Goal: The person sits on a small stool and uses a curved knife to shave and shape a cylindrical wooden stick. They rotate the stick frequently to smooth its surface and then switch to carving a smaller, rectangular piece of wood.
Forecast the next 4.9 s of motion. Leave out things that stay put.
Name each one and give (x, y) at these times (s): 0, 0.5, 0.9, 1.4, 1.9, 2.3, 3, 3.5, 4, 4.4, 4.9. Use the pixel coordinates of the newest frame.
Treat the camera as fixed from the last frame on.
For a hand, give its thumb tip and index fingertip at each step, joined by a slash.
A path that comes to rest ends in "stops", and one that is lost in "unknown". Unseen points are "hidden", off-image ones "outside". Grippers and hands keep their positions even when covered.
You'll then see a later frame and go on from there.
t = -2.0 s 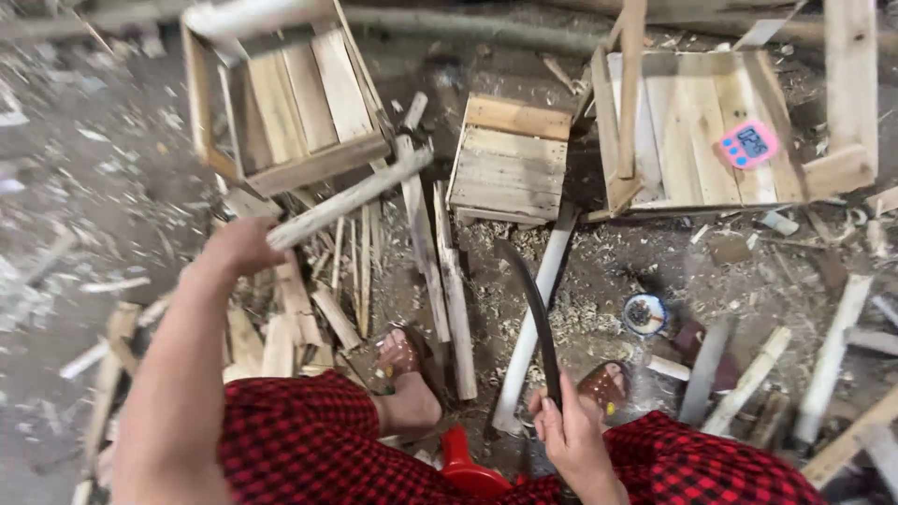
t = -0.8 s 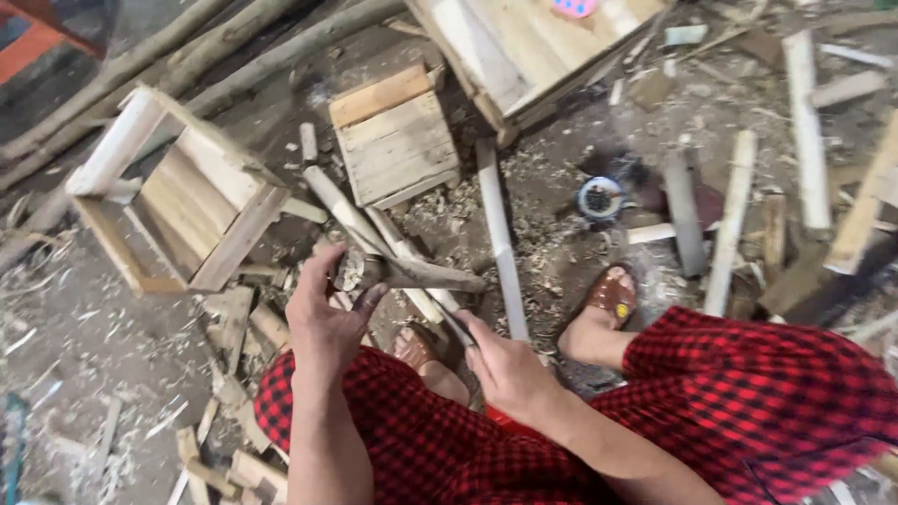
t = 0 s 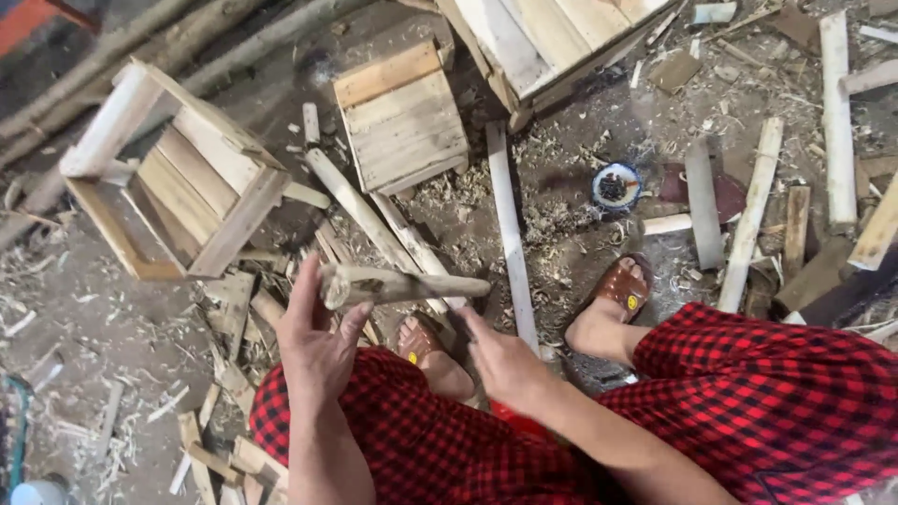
round peeled wooden stick: (400, 286) (399, 289) (410, 289) (404, 282) (400, 277) (388, 275) (394, 275) (400, 288) (384, 293) (397, 303) (466, 423)
curved dark knife with long handle: (484, 351) (476, 342) (507, 341) (517, 344) (513, 344) (502, 341) (487, 332) (490, 333) (506, 346) (519, 353) (512, 358)
left hand: (368, 305)/(316, 251) (372, 300)/(334, 253) (383, 297)/(331, 248) (367, 294)/(317, 249) (358, 290)/(314, 249) (351, 292)/(303, 254) (349, 292)/(297, 257) (341, 309)/(296, 263) (355, 296)/(306, 270) (391, 295)/(376, 269) (481, 359)/(485, 373)
right hand: (477, 347)/(463, 304) (475, 353)/(466, 308) (500, 351)/(487, 301) (497, 342)/(491, 299) (500, 342)/(494, 296) (480, 340)/(472, 300) (487, 352)/(471, 306) (493, 351)/(474, 300) (492, 359)/(481, 309) (497, 351)/(488, 313) (479, 351)/(472, 318)

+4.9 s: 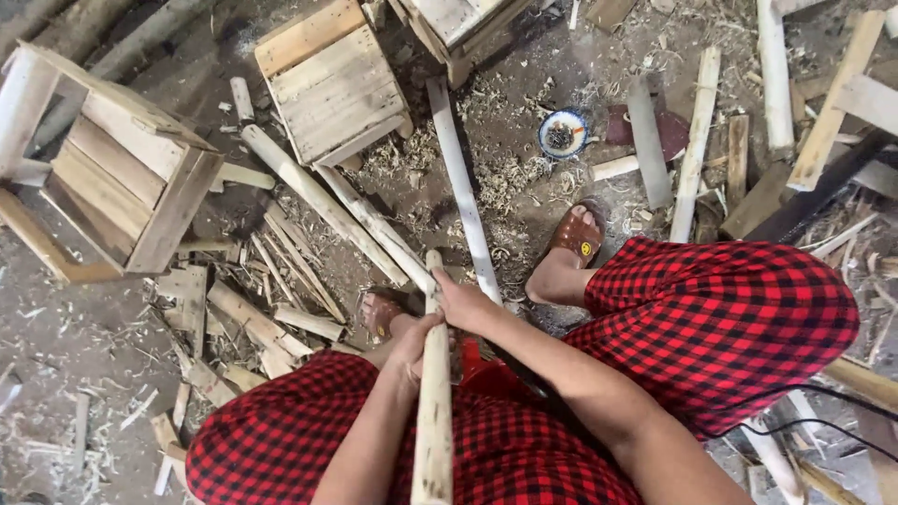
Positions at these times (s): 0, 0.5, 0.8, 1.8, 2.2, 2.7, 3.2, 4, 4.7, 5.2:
round peeled wooden stick: (435, 382) (356, 376) (350, 406) (302, 404) (296, 366) (326, 317) (313, 318) (298, 330) (296, 335) (300, 341)
curved dark knife with long handle: (470, 311) (455, 370) (465, 343) (484, 321) (490, 306) (437, 343) (454, 323) (517, 282) (436, 347) (451, 336)
left hand: (444, 318)/(450, 332) (367, 402)/(383, 341) (360, 448)/(374, 392) (330, 409)/(347, 358) (341, 376)/(352, 331) (365, 330)/(378, 295) (349, 312)/(363, 286) (350, 318)/(352, 291) (356, 327)/(363, 299) (355, 332)/(366, 305)
right hand: (437, 308)/(428, 277) (442, 379)/(438, 379) (438, 336)/(426, 326) (439, 310)/(431, 295) (466, 293)/(455, 258) (423, 316)/(410, 293) (432, 305)/(430, 283) (479, 247)/(478, 241) (413, 325)/(402, 318) (430, 315)/(418, 308)

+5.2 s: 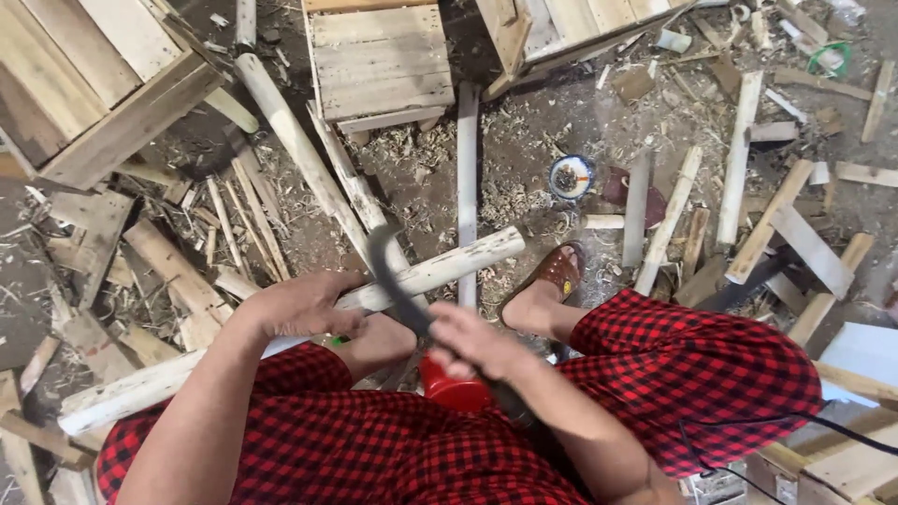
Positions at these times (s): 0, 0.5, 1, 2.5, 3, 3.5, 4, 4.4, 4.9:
round peeled wooden stick: (295, 325) (281, 333) (299, 321) (269, 335) (255, 337) (266, 332) (270, 324) (259, 328) (273, 307)
curved dark knife with long handle: (452, 351) (489, 343) (444, 366) (451, 361) (528, 325) (466, 354) (544, 317) (499, 336) (536, 313)
left hand: (368, 328)/(374, 300) (366, 335)/(363, 321) (374, 323)/(375, 315) (358, 342)/(359, 317) (334, 334)/(346, 305) (351, 332)/(355, 313) (336, 328)/(345, 301) (351, 318)/(356, 300) (338, 324)/(343, 290)
right hand: (435, 325)/(420, 314) (465, 302)/(454, 289) (430, 340)/(417, 331) (436, 343)/(421, 322) (499, 292)/(479, 281) (436, 336)/(419, 332) (518, 271)/(509, 257) (486, 303)/(468, 291) (523, 273)/(512, 246)

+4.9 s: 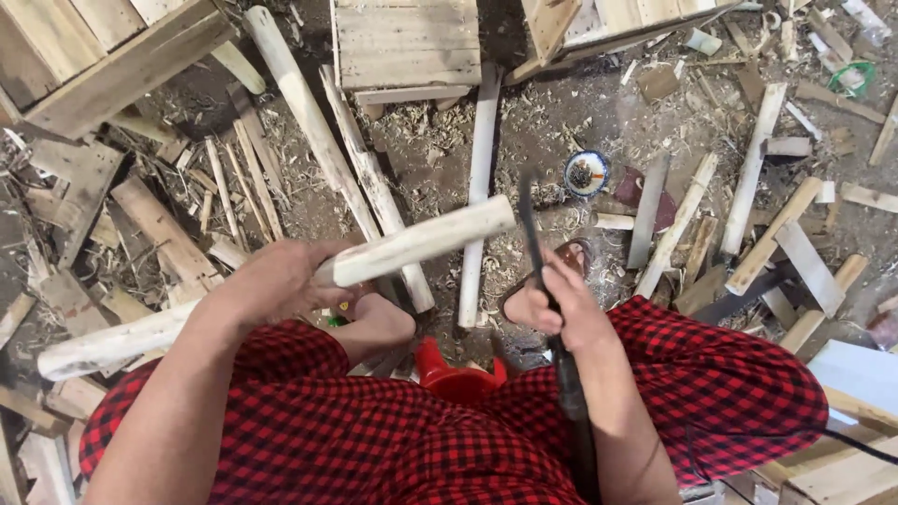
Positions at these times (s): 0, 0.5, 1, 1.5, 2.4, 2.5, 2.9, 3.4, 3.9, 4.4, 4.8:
round peeled wooden stick: (281, 286) (282, 288) (256, 309) (247, 313) (290, 283) (316, 259) (408, 242) (428, 265) (414, 242) (430, 240) (417, 241)
curved dark knife with long handle: (553, 311) (541, 317) (526, 322) (557, 313) (555, 317) (574, 317) (531, 322) (472, 320) (484, 314) (480, 320) (483, 312)
left hand: (350, 309)/(356, 273) (349, 305)/(353, 263) (350, 309)/(353, 276) (345, 313)/(343, 290) (349, 294)/(363, 268) (375, 283)/(378, 261) (422, 246)/(406, 220) (364, 302)/(348, 261) (350, 277)/(300, 231) (365, 270)/(307, 219) (365, 276)/(296, 222)
right hand: (544, 270)/(533, 240) (532, 295)/(510, 265) (494, 276)/(486, 290) (539, 266)/(519, 266) (551, 282)/(544, 240) (562, 286)/(559, 233) (501, 294)/(507, 252) (436, 306)/(428, 252) (478, 321)/(463, 287) (471, 316)/(457, 287) (473, 323)/(463, 283)

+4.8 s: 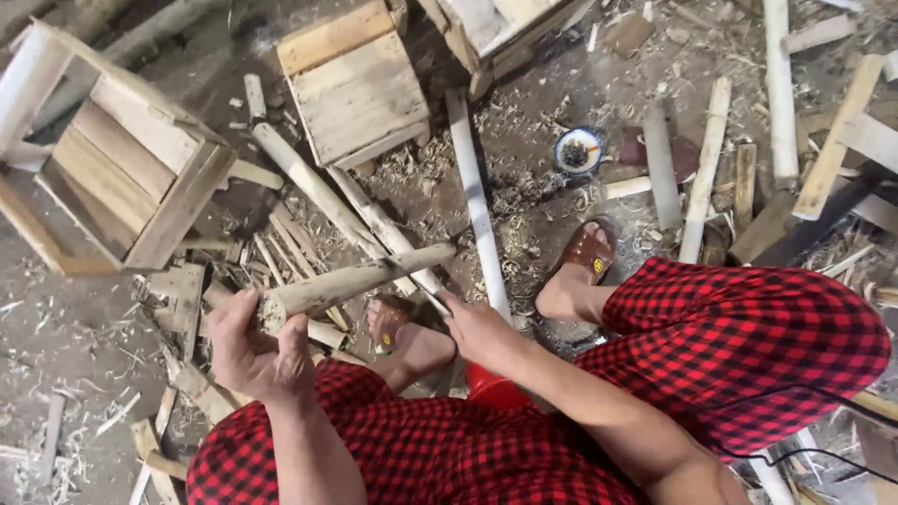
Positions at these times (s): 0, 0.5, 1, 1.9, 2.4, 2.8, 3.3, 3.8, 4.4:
round peeled wooden stick: (354, 282) (355, 283) (355, 290) (350, 290) (355, 278) (358, 276) (356, 279) (343, 286) (336, 297)
curved dark knife with long handle: (456, 323) (464, 313) (473, 320) (489, 329) (487, 320) (428, 344) (428, 346) (429, 337) (464, 329)
left hand: (309, 323)/(251, 297) (298, 334)/(258, 293) (298, 324)/(215, 288) (290, 324)/(245, 287) (286, 335)/(249, 308) (281, 326)/(251, 301) (292, 318)/(247, 296) (313, 297)/(236, 282) (329, 270)/(304, 275)
right hand: (447, 336)/(433, 302) (460, 337)/(445, 300) (471, 338)/(453, 296) (475, 331)/(458, 298) (465, 325)/(452, 280) (437, 354)/(415, 314) (428, 356)/(402, 309) (436, 340)/(419, 303) (448, 334)/(434, 301)

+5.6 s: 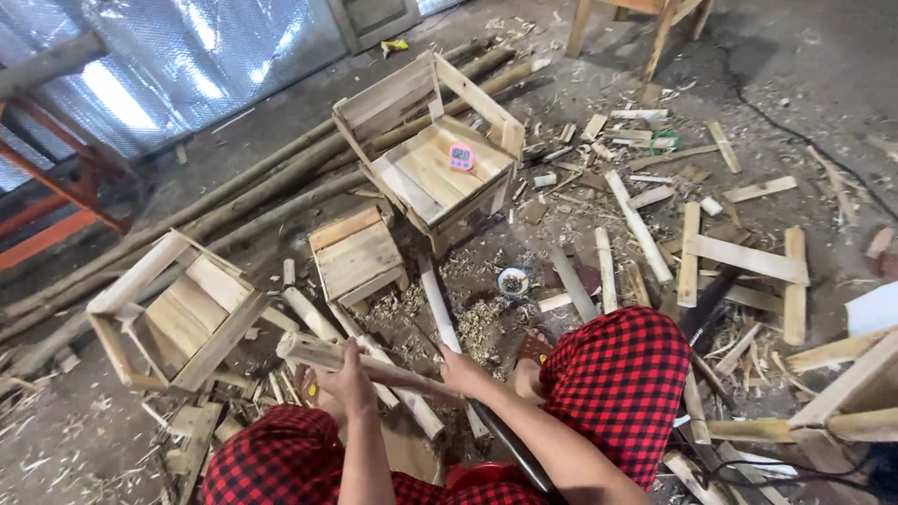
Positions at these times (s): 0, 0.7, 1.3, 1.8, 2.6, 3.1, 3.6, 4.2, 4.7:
round peeled wooden stick: (365, 368) (371, 312) (387, 303) (370, 279) (378, 279) (365, 300) (364, 290) (376, 310) (396, 305)
curved dark knife with long handle: (459, 379) (424, 350) (448, 347) (430, 343) (418, 342) (418, 346) (441, 360) (457, 340) (463, 340)
left hand: (354, 341)/(334, 342) (351, 284)/(339, 286) (377, 274)/(366, 272) (367, 262)/(352, 244) (359, 265)/(343, 239) (348, 289)/(325, 269) (380, 295)/(348, 268) (413, 275)/(385, 249) (435, 267)/(411, 240)
right hand: (439, 370)/(438, 344) (414, 353)/(408, 323) (436, 343)/(430, 321) (425, 340)/(424, 325) (420, 349)/(409, 323) (416, 349)/(407, 326) (427, 360)/(423, 334) (435, 339)/(441, 343) (449, 340)/(450, 333)

